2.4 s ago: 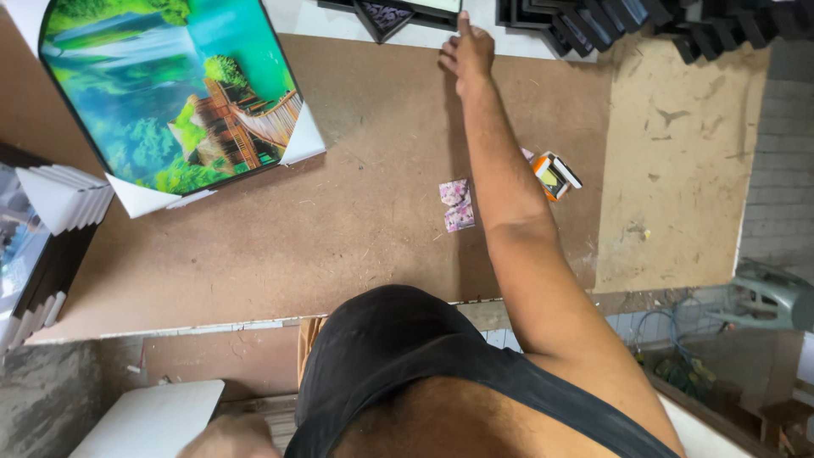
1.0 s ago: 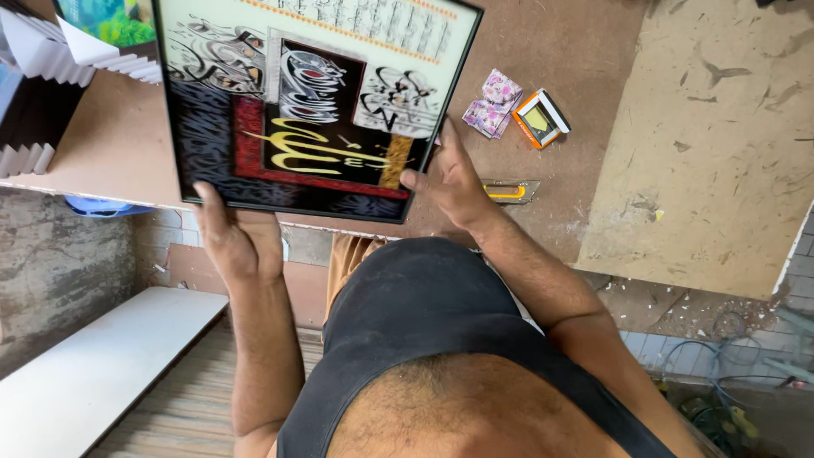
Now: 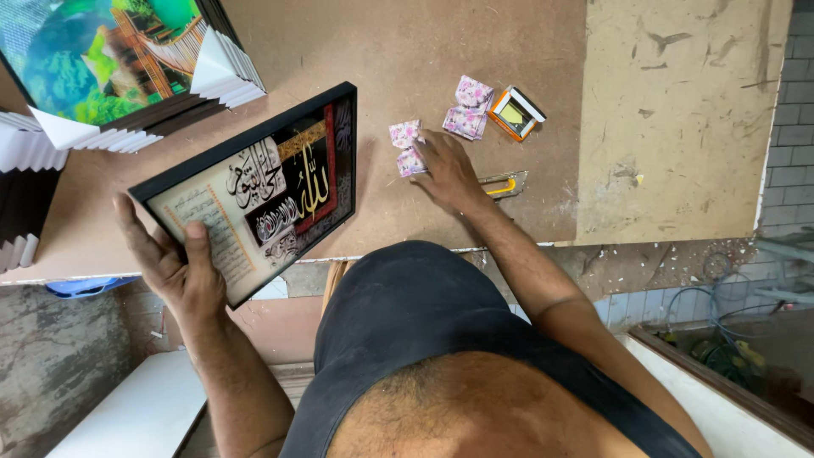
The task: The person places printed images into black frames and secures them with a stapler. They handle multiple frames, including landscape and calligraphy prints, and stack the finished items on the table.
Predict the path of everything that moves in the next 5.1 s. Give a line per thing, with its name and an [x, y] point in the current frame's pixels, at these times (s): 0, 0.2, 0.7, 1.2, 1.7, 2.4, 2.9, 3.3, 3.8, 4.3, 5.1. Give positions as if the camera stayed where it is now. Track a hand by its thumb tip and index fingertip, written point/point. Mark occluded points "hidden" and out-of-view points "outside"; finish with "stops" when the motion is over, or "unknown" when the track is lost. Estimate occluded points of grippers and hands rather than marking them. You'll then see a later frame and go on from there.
black framed gold calligraphy print: [261, 197] [290, 206] [326, 225] [361, 213] [345, 219] [314, 245] [288, 245] [290, 219] [299, 220] [302, 216] [301, 265]
metal staple gun with yellow grip: [500, 187] [500, 187] [500, 187] [500, 187] [500, 187] [500, 187] [500, 187] [430, 202] [390, 220] [382, 222] [403, 230]
white and floral paper corner protector: [407, 148] [414, 152] [443, 146] [377, 202] outside [114, 354] [212, 246] [311, 220] [319, 227] [327, 224] [219, 269]
left hand: [198, 224]/[123, 197] [224, 213]/[184, 179] [245, 215]/[229, 204] [358, 205]/[343, 175] [359, 209]/[325, 180] [364, 259]/[342, 226] [346, 246]/[329, 223] [381, 220]/[374, 214] [391, 225]/[381, 220] [398, 240]/[384, 216] [235, 318]/[230, 308]
right hand: [416, 178]/[417, 143] [423, 185]/[418, 157] [469, 147]/[468, 145] [490, 189]/[502, 169] [408, 205]/[418, 192] [358, 220]/[363, 230] [404, 186]/[412, 175] [449, 224]/[451, 200] [406, 231]/[432, 218] [403, 231]/[427, 216] [430, 120]/[437, 119]

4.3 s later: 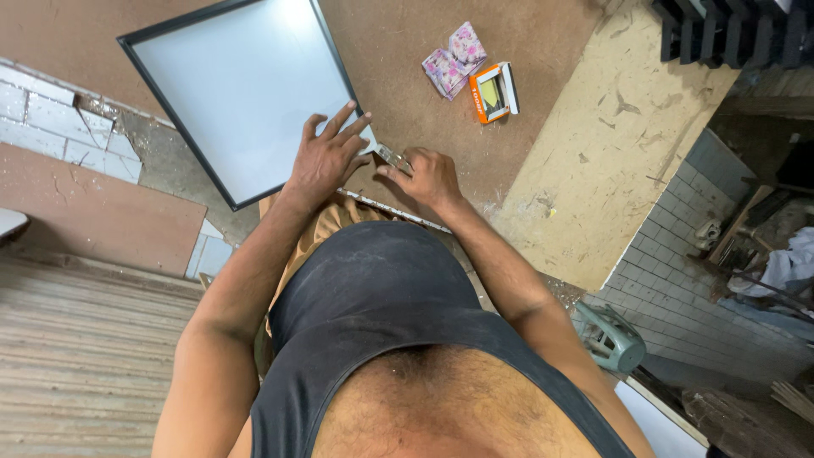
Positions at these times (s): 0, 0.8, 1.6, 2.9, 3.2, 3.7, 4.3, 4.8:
black framed gold calligraphy print: [242, 92] [247, 165] [302, 137] [338, 173] [289, 110] [249, 70] [238, 81] [261, 69]
metal staple gun with yellow grip: [396, 159] [448, 187] [448, 187] [448, 187] [474, 186] [433, 185] [379, 162] [425, 170]
white and floral paper corner protector: [368, 139] [393, 145] hidden hidden [387, 34] outside outside outside
white and floral paper corner protector: hidden hidden [399, 117] [397, 177] [385, 154] [367, 138] [361, 143] [371, 140]
left hand: [364, 177]/[359, 145] [184, 200]/[188, 186] [379, 163]/[353, 78] [395, 199]/[413, 156] [374, 181]/[376, 152] [363, 160]/[360, 145] [359, 163]/[353, 149] [302, 186]/[292, 151]
right hand: [378, 172]/[406, 167] [450, 69]/[456, 72] [433, 141]/[462, 108] [409, 135]/[410, 159] [445, 194]/[470, 170] [432, 200]/[447, 187] [367, 171]/[392, 172] [409, 174]/[434, 173]

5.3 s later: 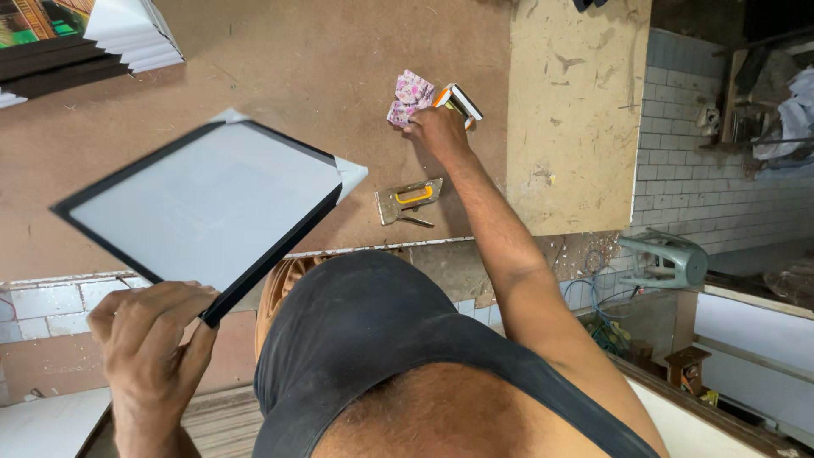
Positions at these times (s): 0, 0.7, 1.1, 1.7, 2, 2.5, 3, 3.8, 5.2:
black framed gold calligraphy print: [210, 210] [178, 247] [146, 264] [172, 272] [179, 254] [181, 196] [181, 199] [194, 180] [153, 249]
metal staple gun with yellow grip: [408, 201] [408, 201] [408, 201] [408, 201] [408, 201] [378, 216] [337, 225] [391, 206] [324, 240]
white and floral paper corner protector: [229, 117] hidden hidden hidden hidden [61, 183] [59, 186] [79, 162] outside
white and floral paper corner protector: [351, 176] hidden hidden hidden hidden [207, 97] [218, 107] [225, 83] hidden
white and floral paper corner protector: hidden [318, 189] [245, 218] [278, 260] [283, 235] [305, 210] [305, 211] [314, 202] hidden
left hand: [216, 314]/[207, 303] [276, 245]/[221, 187] [247, 236]/[175, 227] [279, 282]/[252, 240] [272, 257]/[267, 218] [312, 222]/[301, 215] [309, 232]/[301, 219] [208, 275]/[196, 273] [238, 228]/[157, 206]
right hand: [407, 129]/[415, 121] [350, 198]/[365, 165] [302, 207]/[300, 192] [270, 230]/[277, 246] [292, 194]/[294, 197] [378, 241]/[382, 219] [322, 239]/[350, 232] [380, 188]/[401, 187] [293, 206]/[290, 191]

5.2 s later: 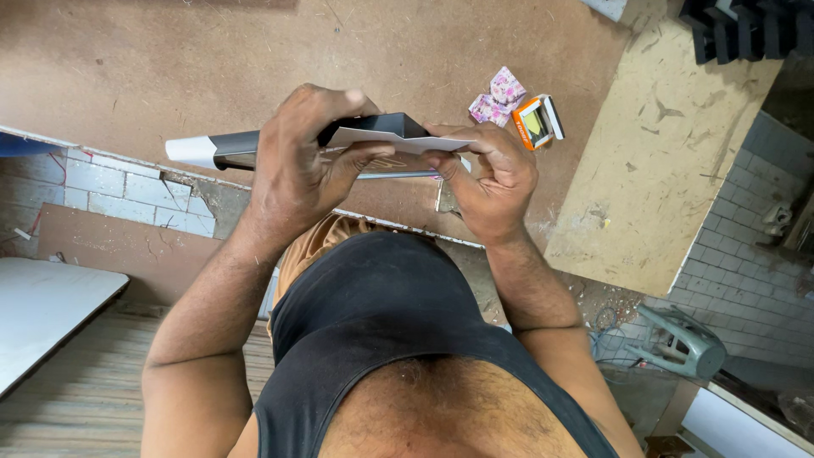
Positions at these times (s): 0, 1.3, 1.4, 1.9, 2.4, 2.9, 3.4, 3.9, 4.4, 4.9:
black framed gold calligraphy print: [331, 146] [298, 126] [293, 126] [274, 120] [270, 126] [299, 116] [471, 122] [622, 159] [620, 202] [625, 202]
metal staple gun with yellow grip: [453, 193] [448, 184] [445, 185] [430, 185] [400, 181] [468, 176] [451, 177] [435, 178] stops
white and floral paper corner protector: [191, 151] [191, 189] [230, 215] [257, 212] [257, 218] [271, 212] [359, 4] [593, 132] [680, 180] [676, 177]
white and floral paper corner protector: hidden [250, 86] [205, 76] [185, 81] [179, 88] [210, 72] [623, 88] [706, 207] [642, 269] [632, 257]
white and floral paper corner protector: hidden [388, 62] [347, 37] [349, 34] [352, 32] [354, 30] [559, 237] [586, 245] [565, 225] [575, 222]
white and floral paper corner protector: [397, 140] [383, 151] [383, 162] [381, 162] [381, 162] [398, 168] [473, 136] [549, 105] [606, 134] [610, 136]
left hand: [396, 154]/[363, 105] [381, 181]/[369, 154] [389, 185]/[377, 169] [381, 184]/[375, 173] [384, 184]/[374, 174] [353, 200]/[347, 187] [390, 127]/[384, 93] [480, 125]/[475, 103] [484, 135]/[477, 124] [517, 63]/[511, 56]
right hand: [434, 152]/[443, 136] [424, 190]/[438, 165] [424, 204]/[440, 172] [420, 199]/[443, 201] [390, 197]/[414, 193] [441, 188]/[466, 172] [562, 206]/[531, 165] [616, 230]/[613, 215] [597, 242]/[576, 239] [507, 184]/[539, 166]

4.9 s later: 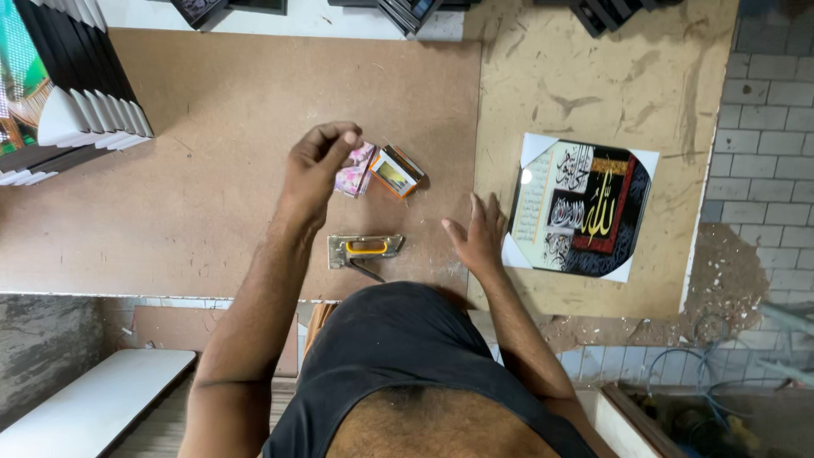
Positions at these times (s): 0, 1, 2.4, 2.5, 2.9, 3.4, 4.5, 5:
black framed purple and red calligraphy print: [197, 9] outside [72, 320] [71, 314] [152, 292] [226, 278] [125, 312] [164, 261]
metal staple gun with yellow grip: [364, 251] [364, 251] [364, 251] [364, 251] [364, 251] [364, 251] [364, 251] [337, 252]
white and floral paper corner protector: hidden hidden hidden hidden [313, 238] [306, 238] [222, 263] [287, 242]
left hand: [347, 139]/[349, 131] outside [245, 280]/[246, 262] [246, 275]/[243, 255] [277, 266]/[257, 232] [305, 253]/[278, 241] [232, 272]/[217, 256] [295, 255]/[288, 248]
right hand: [445, 223]/[476, 194] [452, 240]/[484, 202] [358, 165]/[359, 166] [353, 169]/[353, 167] [329, 258]/[338, 245] [330, 246]/[331, 233] [311, 243]/[319, 231] [357, 274]/[354, 246]

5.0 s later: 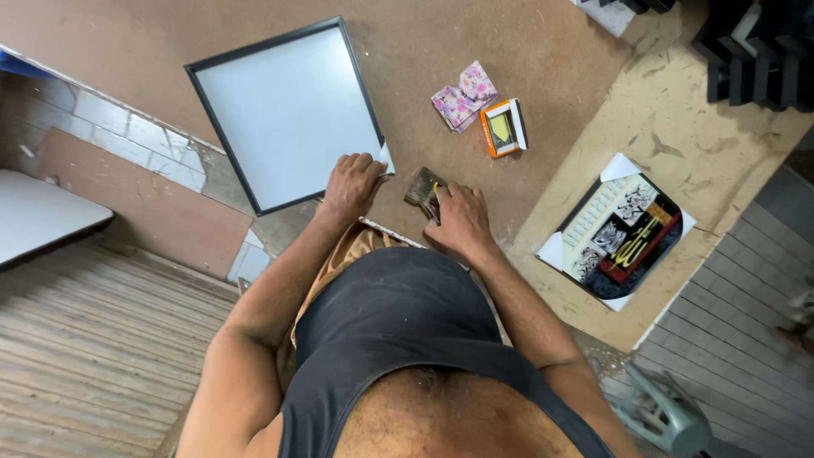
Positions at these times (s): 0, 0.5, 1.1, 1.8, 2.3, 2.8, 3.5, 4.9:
black framed purple and red calligraphy print: [289, 117] [305, 127] [315, 125] [324, 126] [320, 181] [321, 133] [316, 138] [303, 107]
metal staple gun with yellow grip: [427, 193] [437, 192] [432, 180] [470, 201] [470, 201] [470, 201] [470, 201] [442, 190]
white and floral paper corner protector: [385, 159] [413, 168] [425, 168] [428, 175] [465, 169] hidden hidden hidden
white and floral paper corner protector: hidden hidden hidden hidden [515, 100] [423, 127] [414, 150] [407, 161]
left hand: [387, 177]/[384, 166] [411, 186]/[404, 172] [423, 183]/[416, 175] [303, 216]/[306, 215] [310, 195]/[329, 168] [414, 152]/[386, 84] [395, 170]/[369, 143] [399, 180]/[398, 165]
right hand: [431, 223]/[441, 194] [434, 204]/[457, 204] [432, 193]/[450, 194] [488, 142]/[514, 126] [528, 110]/[529, 107] [458, 148]/[472, 125] [423, 172]/[435, 140] [430, 199]/[453, 202]

